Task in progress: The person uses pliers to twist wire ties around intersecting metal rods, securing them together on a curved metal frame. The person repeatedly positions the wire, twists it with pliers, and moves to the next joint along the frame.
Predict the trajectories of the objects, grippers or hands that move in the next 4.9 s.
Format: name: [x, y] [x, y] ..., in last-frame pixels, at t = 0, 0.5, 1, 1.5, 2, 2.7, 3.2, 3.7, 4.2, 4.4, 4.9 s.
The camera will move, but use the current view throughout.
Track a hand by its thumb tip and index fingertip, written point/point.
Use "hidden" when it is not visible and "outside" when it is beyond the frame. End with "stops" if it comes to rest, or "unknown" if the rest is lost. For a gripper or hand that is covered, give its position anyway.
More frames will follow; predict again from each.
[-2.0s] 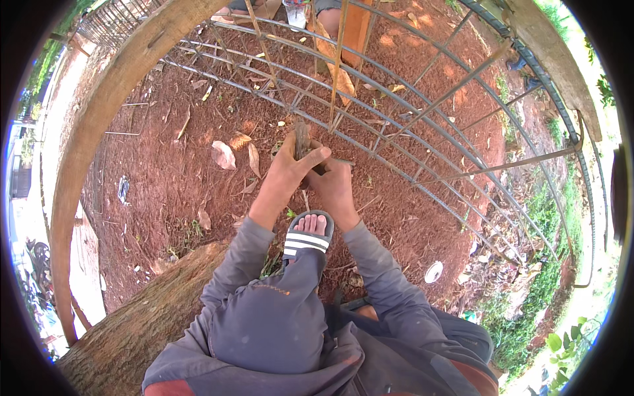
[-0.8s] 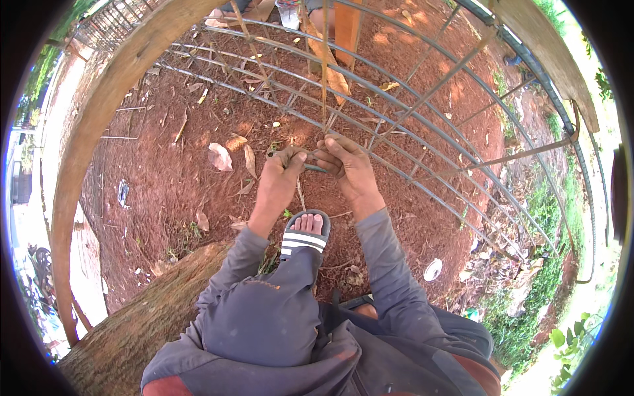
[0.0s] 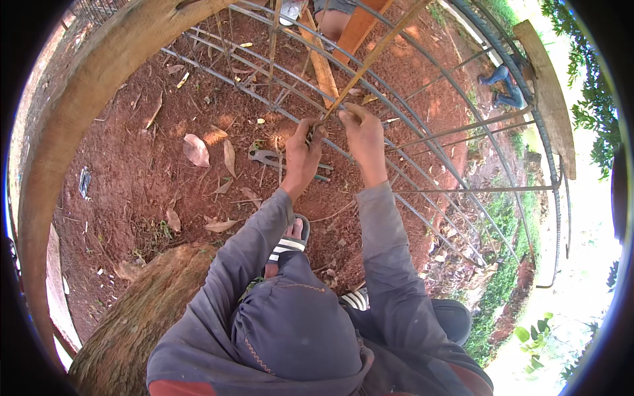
bundle of tie wires: [311, 134] [299, 129] [324, 85] [316, 103] [288, 125] [298, 117] [296, 125] [298, 143] [329, 139] [334, 137] [343, 134]
thin tie wire: [332, 111] [324, 114] [329, 110] [329, 112] [318, 124] [317, 122] [319, 117] [317, 127] [332, 118] [329, 127] [329, 121]
left hand: [321, 128]/[318, 123] [308, 125]/[309, 121] [340, 70]/[340, 74] [339, 112]/[325, 113] [296, 125]/[300, 113] [309, 122]/[308, 108] [309, 125]/[315, 109] [309, 128]/[305, 134] [338, 149]/[329, 134] [340, 175]/[347, 154] [322, 125]/[324, 131]
right hand: [344, 114]/[346, 107] [337, 113]/[339, 110] [328, 122]/[336, 117] [327, 121]/[336, 117] [326, 120]/[336, 116] [326, 119]/[337, 117] [327, 121]/[334, 120] [326, 139]/[326, 129] [344, 149]/[346, 130] [340, 139]/[338, 127] [336, 135]/[345, 132]

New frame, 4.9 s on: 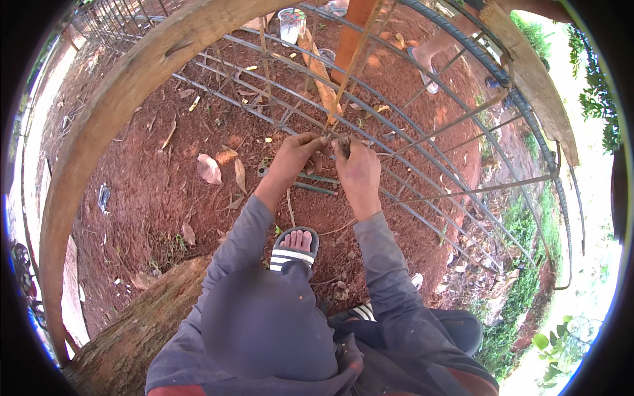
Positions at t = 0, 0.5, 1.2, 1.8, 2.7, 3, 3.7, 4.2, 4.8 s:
green-handled pliers: [300, 181] [300, 181] [298, 183] [261, 197] [332, 184] [344, 191] [330, 172] stops
bundle of tie wires: [344, 148] [338, 156] [330, 168] stops
thin tie wire: [329, 137] [326, 141] [321, 147] [321, 147] [321, 147] [321, 147] [318, 134] [320, 132] [324, 133]
thin dry twig: [290, 203] [289, 189] [288, 182] [191, 168] stops
left hand: [322, 141]/[325, 146] [321, 141]/[317, 141] [286, 200]/[277, 201] [269, 215]/[267, 212] [282, 218]/[293, 187] [281, 224]/[314, 194] [280, 202]/[316, 176] [292, 202]/[307, 186] [289, 201]/[292, 189]
right hand: [336, 149]/[345, 146] [314, 153]/[318, 147] [309, 197]/[313, 177] [270, 227]/[274, 212] [300, 162]/[302, 159] [303, 170]/[302, 165] [311, 171]/[306, 162] [311, 172]/[308, 164] [306, 173]/[304, 159]

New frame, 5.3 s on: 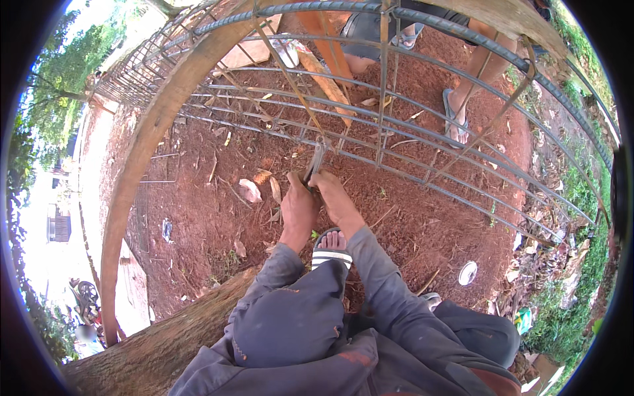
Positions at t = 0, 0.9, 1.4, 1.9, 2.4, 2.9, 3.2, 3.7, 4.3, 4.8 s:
green-handled pliers: [313, 170] [311, 185] [323, 181] [314, 180] [310, 181] [303, 181] [306, 182] [288, 180] [325, 202] [270, 206]
bundle of tie wires: [325, 167] [325, 167] [325, 167] [325, 167] [325, 167] [325, 167] [325, 167] [325, 167] [325, 167] [344, 182]
thin tie wire: [323, 139] [316, 138] [324, 143] [323, 138] [322, 140] [318, 140] [319, 139] [320, 139] [334, 151] [334, 151]
left hand: [313, 186]/[298, 177] [319, 219]/[317, 227] [334, 212]/[329, 205] [317, 229]/[312, 228] [306, 221]/[302, 234] [297, 232]/[286, 233] [309, 228]/[306, 227] [271, 213]/[271, 206] [302, 232]/[313, 242] [265, 220]/[258, 222]
right hand: [308, 177]/[304, 177] [321, 162]/[301, 178] [309, 190]/[328, 178] [307, 171]/[305, 185] [312, 170]/[297, 183] [294, 168]/[291, 179] [316, 188]/[299, 177] [325, 151]/[325, 135] [341, 178]/[327, 170] [349, 171]/[342, 167]

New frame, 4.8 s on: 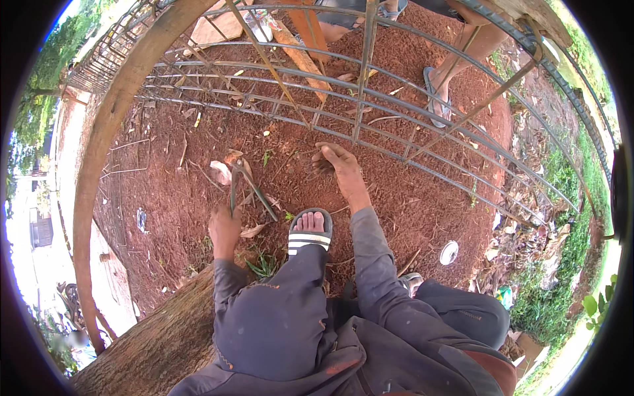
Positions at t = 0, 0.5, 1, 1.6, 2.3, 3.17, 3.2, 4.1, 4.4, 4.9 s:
bundle of tie wires: [323, 160] [291, 156] [257, 204] [343, 179] [325, 171] [333, 103] [333, 102] [310, 117] [330, 99] [341, 117]
thin tie wire: hidden hidden [318, 154] [380, 121] [365, 120] [370, 121] [372, 120] [360, 119] [363, 122] [366, 125]
left hand: [241, 202]/[233, 204] [315, 148]/[318, 137] [305, 161]/[321, 163] [362, 150]/[368, 150] [357, 143]/[358, 137] [373, 109]/[374, 99] [373, 109]/[374, 99] [351, 127]/[338, 99] [364, 106]/[366, 96] [366, 111]/[356, 96]
right hand: [327, 148]/[320, 143] [334, 140]/[329, 134] [334, 141]/[327, 138] [388, 129]/[392, 122] [372, 117]/[375, 112] [365, 137]/[367, 135] [365, 136]/[367, 135] [361, 132]/[366, 124] [363, 132]/[370, 128] [366, 132]/[372, 130]

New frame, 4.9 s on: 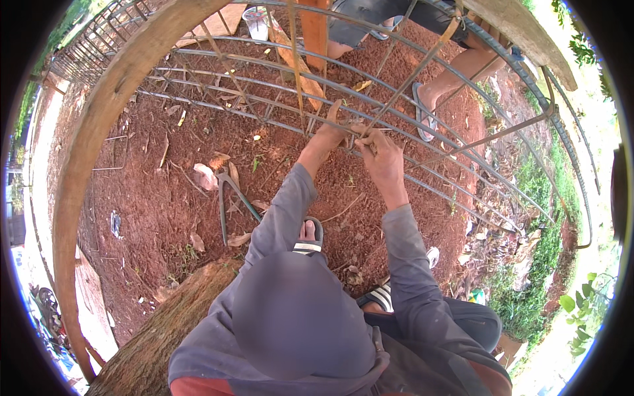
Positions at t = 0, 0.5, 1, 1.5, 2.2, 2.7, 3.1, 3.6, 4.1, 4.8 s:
bundle of tie wires: [350, 129] [347, 129] [344, 130] [336, 160] [361, 172] [357, 154] [372, 149] [364, 167] [376, 167] hidden
thin tie wire: [357, 136] [352, 136] [354, 135] [352, 137] [355, 139] [355, 138] [356, 149] [353, 149] [356, 150] [349, 151]
left hand: [356, 122]/[344, 105] [341, 150]/[350, 128] [343, 150]/[350, 137] [344, 161]/[346, 139] [362, 155]/[363, 148] [364, 148]/[366, 158] [351, 152]/[351, 158] [353, 151]/[352, 150] [350, 149]/[354, 153] [339, 147]/[340, 154]
right hand: [359, 143]/[366, 141] [362, 144]/[362, 143] [363, 145]/[362, 143] [361, 146]/[360, 142] [352, 164]/[359, 147] [376, 180]/[375, 147] [372, 162]/[371, 145] [359, 164]/[362, 152] [365, 159]/[363, 156] [330, 157]/[325, 147]

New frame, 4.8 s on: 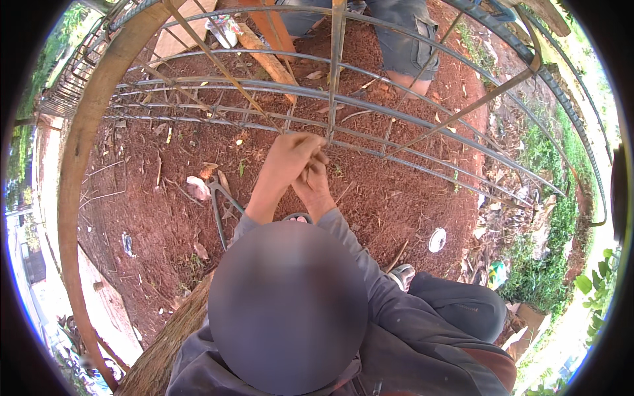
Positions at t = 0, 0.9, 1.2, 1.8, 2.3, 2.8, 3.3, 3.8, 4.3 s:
green-handled pliers: [224, 204] [217, 197] [232, 202] [315, 192] [314, 181] [319, 182] [322, 182] [316, 184] [309, 176]
left hand: [313, 142]/[318, 148] [229, 213]/[217, 210] [242, 218]/[240, 204] [295, 229]/[327, 194] [294, 218]/[327, 181] [299, 213]/[331, 180] [307, 215]/[331, 175] [321, 203]/[325, 203] [312, 207]/[291, 182]
right hand: [313, 151]/[309, 141] [265, 186]/[256, 179] [260, 201]/[253, 194] [325, 190]/[322, 189] [325, 180]/[323, 180] [330, 177]/[325, 180] [329, 176]/[325, 177] [315, 185]/[318, 188] [290, 166]/[292, 173]

